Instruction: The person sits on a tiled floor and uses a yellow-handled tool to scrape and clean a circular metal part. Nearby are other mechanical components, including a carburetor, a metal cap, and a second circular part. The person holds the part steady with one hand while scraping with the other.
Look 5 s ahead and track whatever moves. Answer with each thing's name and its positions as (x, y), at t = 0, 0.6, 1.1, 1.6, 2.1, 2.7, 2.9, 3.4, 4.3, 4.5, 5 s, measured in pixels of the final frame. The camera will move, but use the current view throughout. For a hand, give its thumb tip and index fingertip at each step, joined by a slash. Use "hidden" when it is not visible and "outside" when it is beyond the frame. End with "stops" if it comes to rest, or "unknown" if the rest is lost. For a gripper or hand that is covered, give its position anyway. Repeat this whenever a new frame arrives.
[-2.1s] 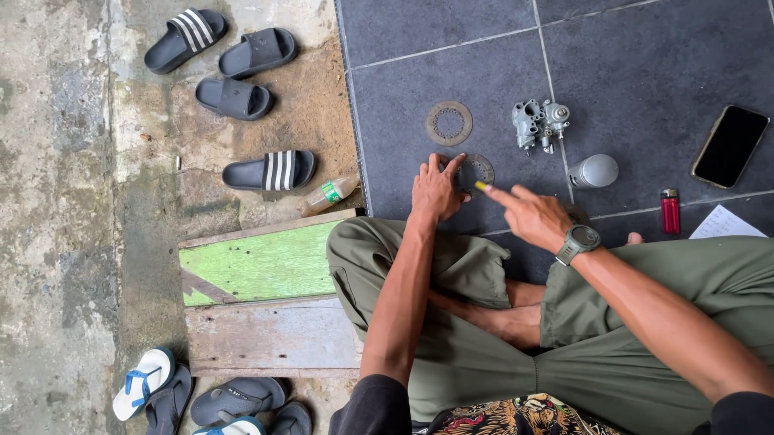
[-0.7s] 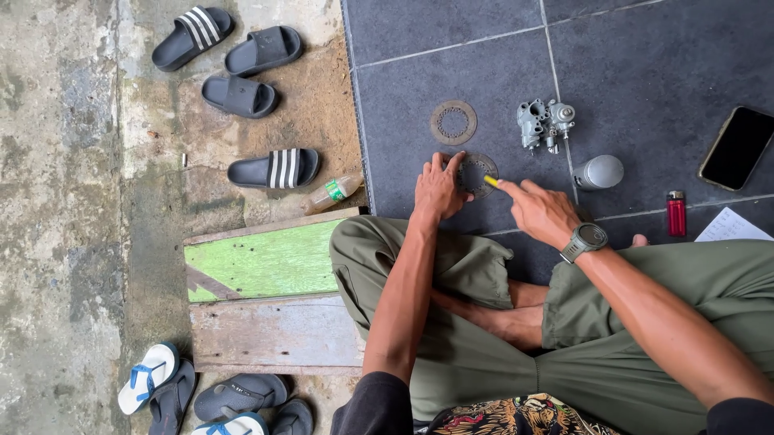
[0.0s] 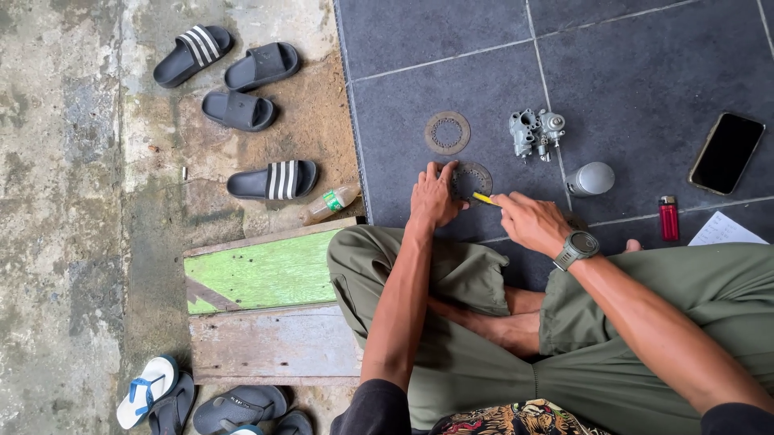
yellow-handled tool: (485, 199) (487, 203) (494, 193) (492, 194) (494, 195) (499, 188) (492, 195) (504, 183) (506, 187) (493, 198) (503, 187)
right hand: (506, 210)/(498, 200) (503, 213)/(497, 205) (510, 205)/(504, 197) (509, 207)/(502, 198) (511, 207)/(506, 201) (515, 201)/(511, 195) (510, 206)/(504, 199) (517, 196)/(515, 190) (518, 199)/(517, 193) (508, 207)/(505, 201) (516, 198)/(515, 193)

